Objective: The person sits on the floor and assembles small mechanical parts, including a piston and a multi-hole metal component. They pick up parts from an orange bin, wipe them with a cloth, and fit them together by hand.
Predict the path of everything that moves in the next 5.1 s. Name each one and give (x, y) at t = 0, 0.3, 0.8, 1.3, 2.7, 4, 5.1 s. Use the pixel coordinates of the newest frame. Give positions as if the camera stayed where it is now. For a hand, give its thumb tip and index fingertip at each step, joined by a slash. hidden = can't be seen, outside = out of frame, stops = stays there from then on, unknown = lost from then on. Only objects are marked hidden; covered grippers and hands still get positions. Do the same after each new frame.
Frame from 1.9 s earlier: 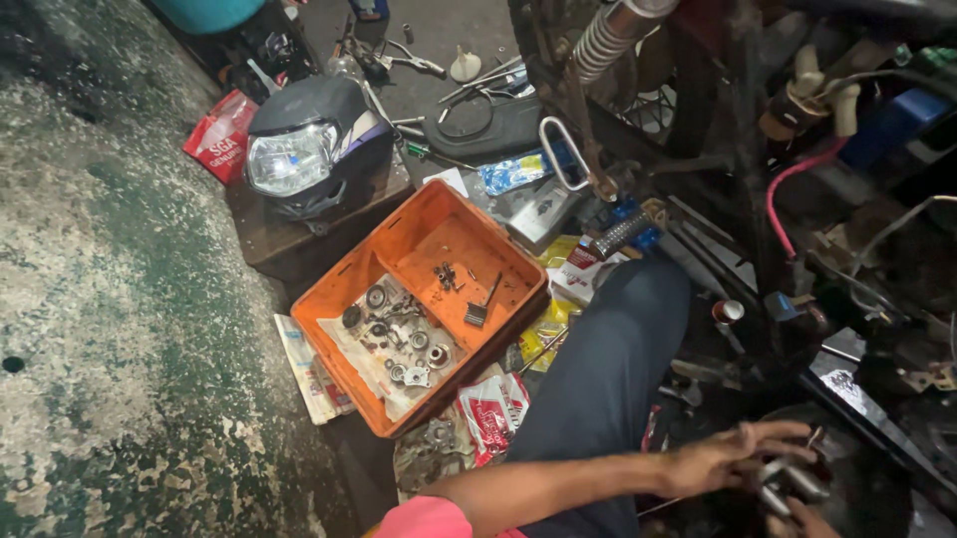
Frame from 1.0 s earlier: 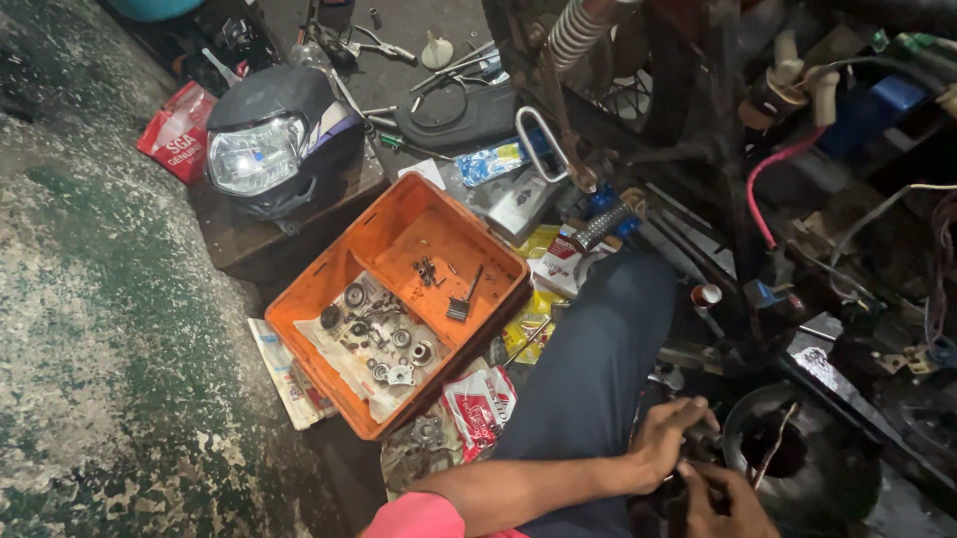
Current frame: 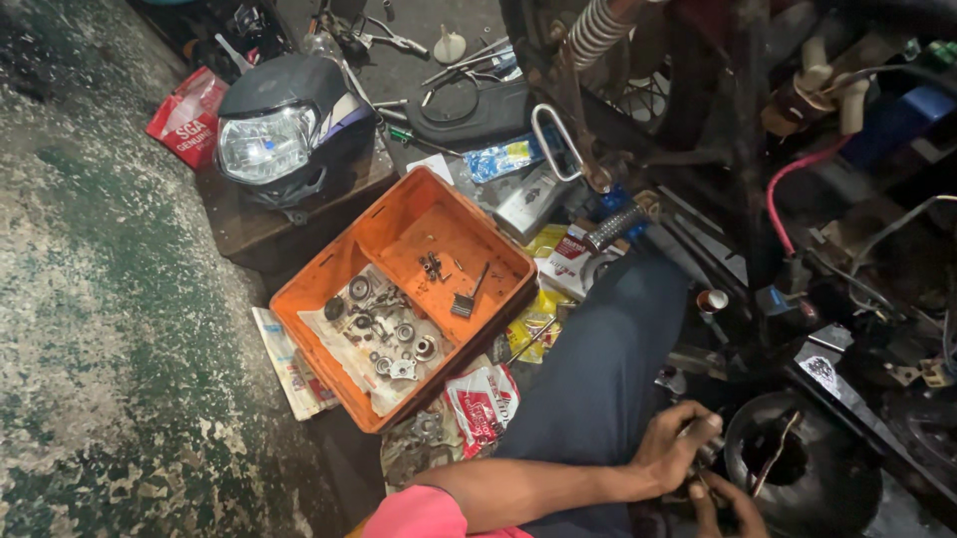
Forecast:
dark cloth with beige pattern: (709, 496) (716, 504) (697, 506) (685, 494) (694, 522) (706, 514) (692, 506)
right hand: (696, 485)/(706, 479) (697, 485)/(711, 480) (700, 478)/(710, 473) (681, 486)/(687, 469) (704, 494)/(706, 488) (697, 492)/(709, 485) (687, 495)/(706, 480)

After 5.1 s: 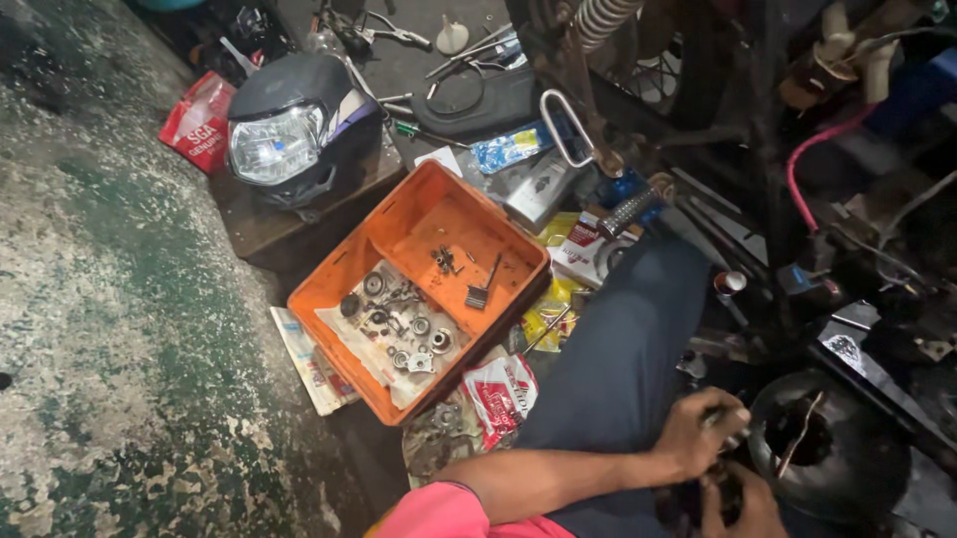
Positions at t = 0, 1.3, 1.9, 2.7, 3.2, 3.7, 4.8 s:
round metal clutch plate with five hollow posts: (722, 432) (725, 435) (733, 442) (724, 441) (731, 475) (717, 480) (722, 444)
dark cloth with beige pattern: (718, 490) (701, 493) (704, 500) outside outside (761, 531) outside
left hand: (745, 416)/(741, 413) (753, 427)/(741, 429) (744, 415)/(741, 431) (705, 383)/(733, 426) (715, 405)/(746, 451) (703, 411)/(741, 440) (702, 369)/(745, 407)
right hand: (712, 479)/(732, 464) (723, 481)/(731, 471) (715, 489)/(733, 473) outside/(718, 524) (759, 523)/(786, 518) (773, 516)/(786, 508) outside

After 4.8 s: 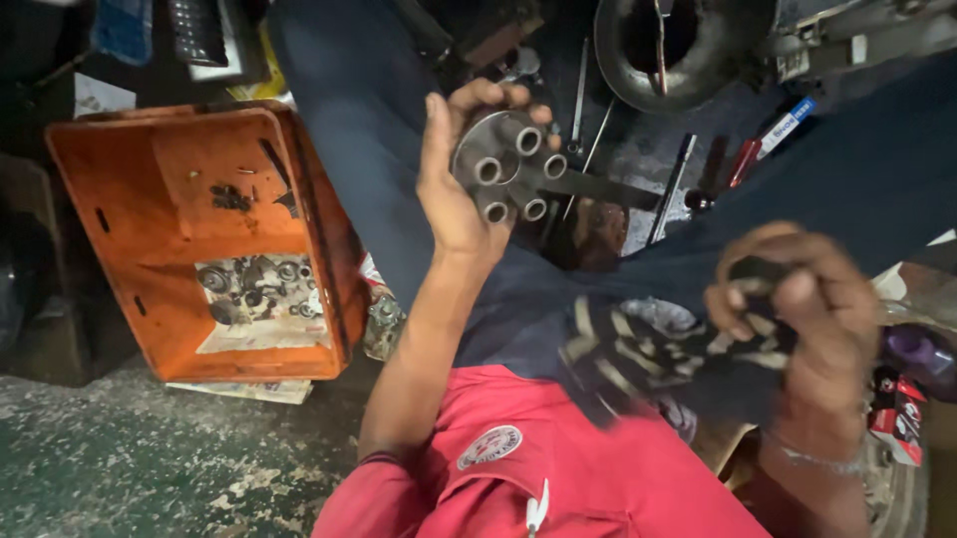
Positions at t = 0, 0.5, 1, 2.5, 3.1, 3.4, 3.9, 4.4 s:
round metal clutch plate with five hollow posts: (505, 164) (479, 177) (468, 147) (524, 109) (530, 74) (568, 93) (531, 65) (556, 69)
dark cloth with beige pattern: (680, 344) (566, 165) (637, 145) (539, 66) (592, 145) (657, 176) (524, 221) (538, 191)
left hand: (429, 105)/(494, 105) (399, 108)/(450, 124) (316, 107)/(443, 57) (467, 82)/(542, 53) (418, 92)/(505, 27) (385, 111)/(522, 9) (340, 113)/outside (457, 92)/(513, 8)
right hand: (792, 278)/(755, 275) (537, 209)/(568, 164) (619, 182)/(617, 177) (555, 136)/(526, 90) (606, 94)/(615, 48) (671, 182)/(715, 135) (557, 269)/(569, 245) (529, 182)/(528, 149)

